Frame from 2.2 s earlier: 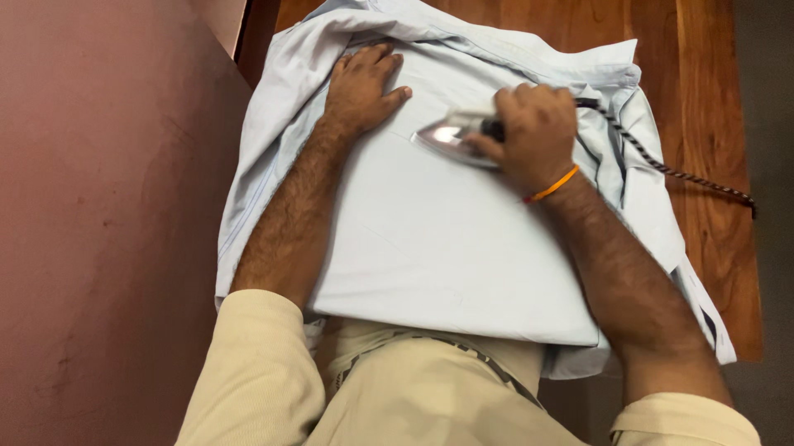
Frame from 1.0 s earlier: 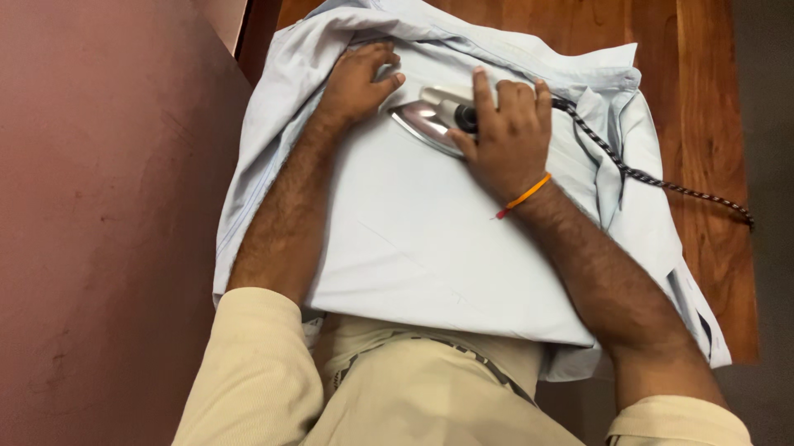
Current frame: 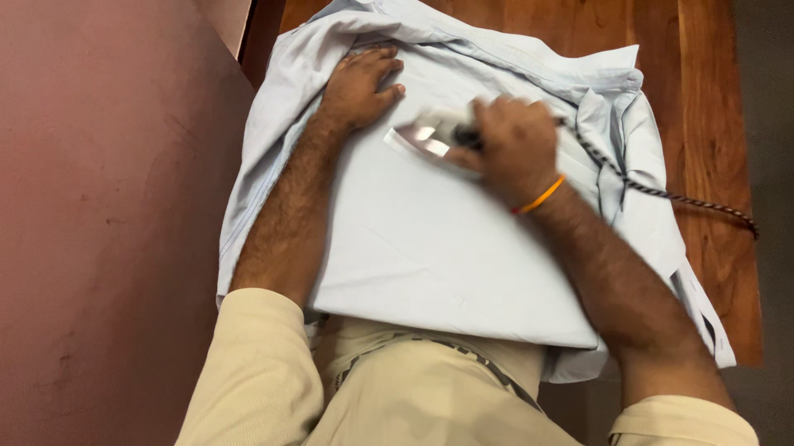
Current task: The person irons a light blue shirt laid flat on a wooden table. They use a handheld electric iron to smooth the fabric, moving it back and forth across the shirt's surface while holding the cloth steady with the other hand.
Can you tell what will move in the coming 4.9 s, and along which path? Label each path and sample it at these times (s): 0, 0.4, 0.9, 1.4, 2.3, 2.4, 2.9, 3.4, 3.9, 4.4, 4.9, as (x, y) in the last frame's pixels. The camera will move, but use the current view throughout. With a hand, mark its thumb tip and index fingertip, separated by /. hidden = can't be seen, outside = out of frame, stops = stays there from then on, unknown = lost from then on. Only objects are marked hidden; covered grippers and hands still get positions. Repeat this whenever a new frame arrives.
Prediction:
silver and white electric iron: (453, 140) (469, 134) (392, 246) (389, 236) (393, 218) (394, 217) (459, 126) (434, 213) (473, 137) (502, 120) (511, 106)
left hand: (402, 90)/(399, 62) (401, 87)/(400, 63) (403, 90)/(400, 62) (402, 92)/(400, 61) (403, 99)/(400, 71) (400, 96)/(394, 76) (395, 100)/(390, 79) (408, 109)/(394, 80) (410, 110)/(398, 72) (414, 101)/(402, 59) (412, 95)/(401, 56)
right hand: (443, 157)/(477, 113) (460, 149)/(497, 105) (394, 267)/(392, 216) (390, 255)/(393, 203) (393, 237)/(392, 191) (392, 236)/(392, 188) (448, 141)/(474, 85) (442, 225)/(456, 192) (463, 147)/(494, 114) (493, 125)/(528, 88) (499, 107)/(539, 78)

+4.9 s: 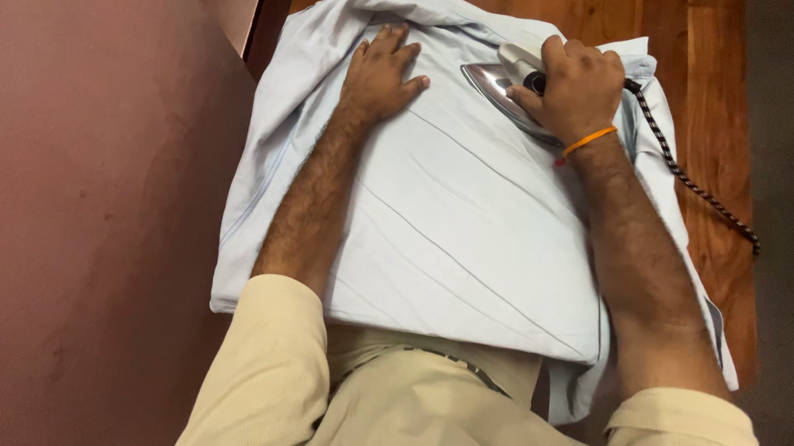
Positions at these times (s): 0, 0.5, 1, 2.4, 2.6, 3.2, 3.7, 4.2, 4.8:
silver and white electric iron: (522, 93) (494, 128) (506, 124) (473, 146) (492, 133) (430, 227) (489, 148) (416, 250) (485, 152)
left hand: (425, 82)/(416, 43) (413, 103)/(405, 61) (410, 104)/(402, 61) (424, 109)/(425, 76) (425, 110)/(425, 75) (425, 110)/(425, 74) (426, 111)/(426, 74) (425, 109)/(424, 72) (425, 112)/(419, 74)
right hand: (510, 95)/(551, 65) (483, 135)/(519, 112) (498, 128)/(536, 101) (462, 157)/(492, 115) (482, 140)/(516, 101) (432, 233)/(445, 209) (481, 152)/(515, 130) (413, 261)/(431, 235) (478, 155)/(511, 132)

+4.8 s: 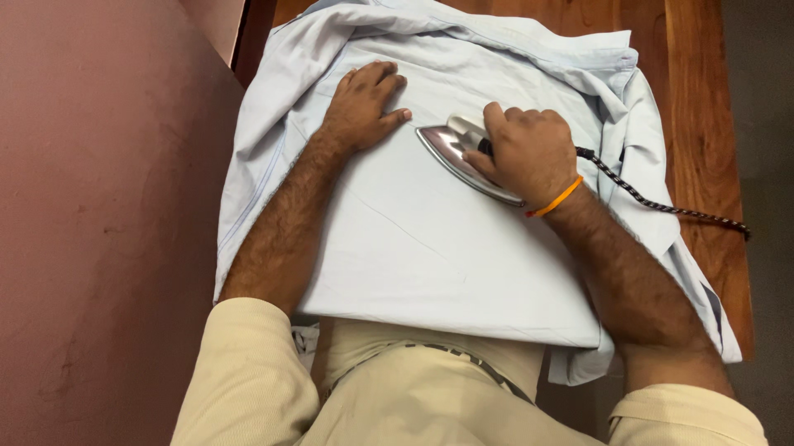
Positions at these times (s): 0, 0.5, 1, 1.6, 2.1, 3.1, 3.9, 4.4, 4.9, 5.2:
silver and white electric iron: (473, 155) (442, 200) (430, 200) (448, 177) (430, 200) (407, 264) (454, 175) (416, 239) (469, 143) (415, 235)
right hand: (466, 157)/(497, 133) (432, 213)/(454, 180) (420, 209)/(442, 175) (441, 193)/(464, 159) (426, 209)/(443, 180) (406, 283)/(411, 249) (446, 189)/(466, 156) (411, 251)/(415, 216) (461, 153)/(479, 103) (418, 255)/(410, 212)

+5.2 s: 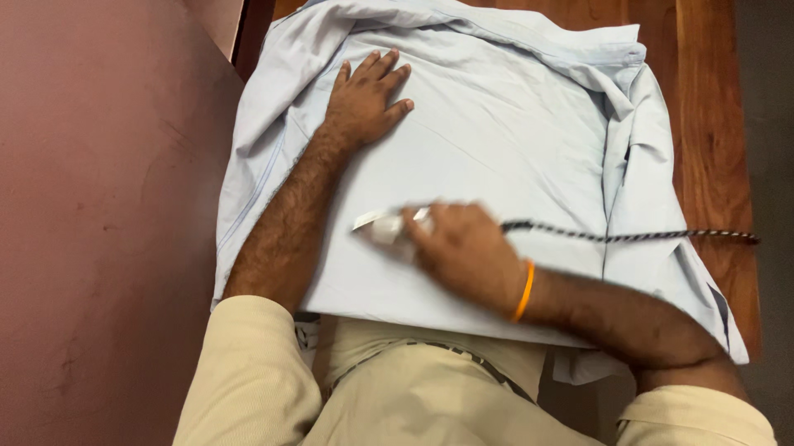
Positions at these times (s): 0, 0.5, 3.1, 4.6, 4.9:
silver and white electric iron: (416, 233) (438, 177) (500, 135) stops
right hand: (419, 254)/(411, 210) (439, 193)/(423, 135) (484, 137)/(520, 95) stops

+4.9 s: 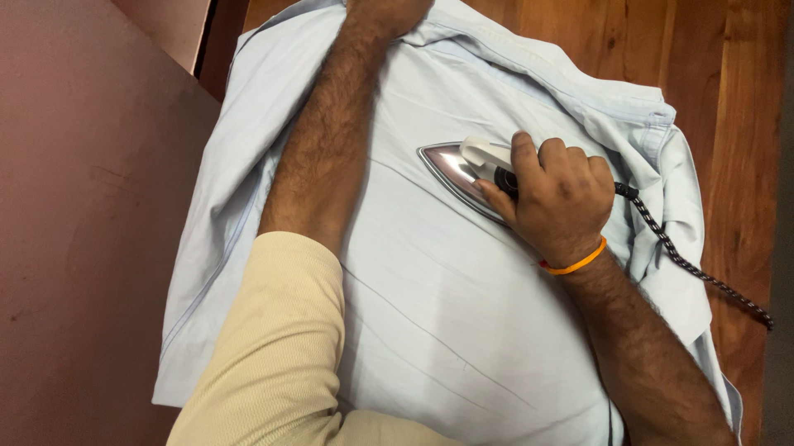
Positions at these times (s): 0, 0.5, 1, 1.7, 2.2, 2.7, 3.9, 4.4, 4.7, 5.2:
silver and white electric iron: (493, 180) (493, 180) (491, 179) (492, 180) (493, 182) (495, 181) (524, 181) (418, 320) (470, 236) (521, 196)
right hand: (473, 181)/(524, 140) (475, 181)/(526, 140) (473, 181)/(524, 140) (474, 183)/(525, 141) (475, 183)/(526, 142) (479, 184)/(524, 139) (501, 187)/(555, 160) (410, 346)/(435, 306) (458, 253)/(493, 218) (505, 207)/(555, 187)

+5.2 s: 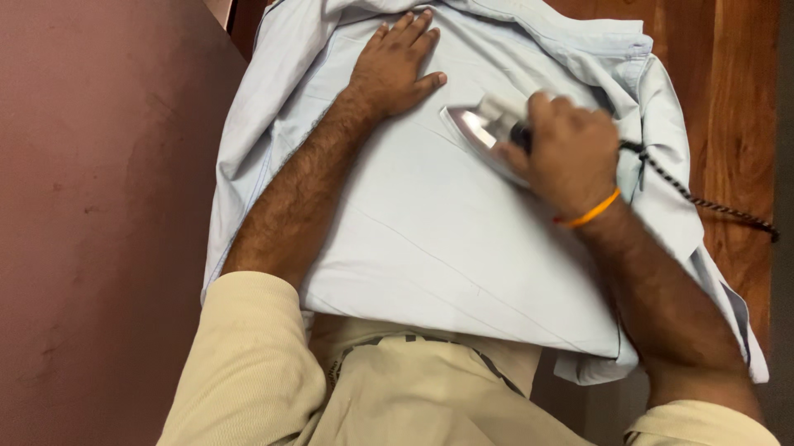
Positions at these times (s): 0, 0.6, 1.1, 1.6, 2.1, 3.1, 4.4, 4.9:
silver and white electric iron: (509, 139) (438, 221) (467, 171) (430, 233) (500, 138) (506, 131) (464, 180) (489, 148)
left hand: (443, 76)/(433, 27) (441, 77)/(431, 28) (443, 76)/(432, 26) (441, 76)/(431, 26) (445, 74)/(434, 25) (450, 78)/(446, 55) (450, 80)/(444, 35) (457, 79)/(441, 37)
right hand: (496, 152)/(537, 126) (433, 241)/(450, 205) (456, 185)/(486, 159) (425, 258)/(441, 224) (491, 143)/(530, 120) (497, 135)/(534, 112) (457, 194)/(483, 167) (484, 156)/(520, 130)

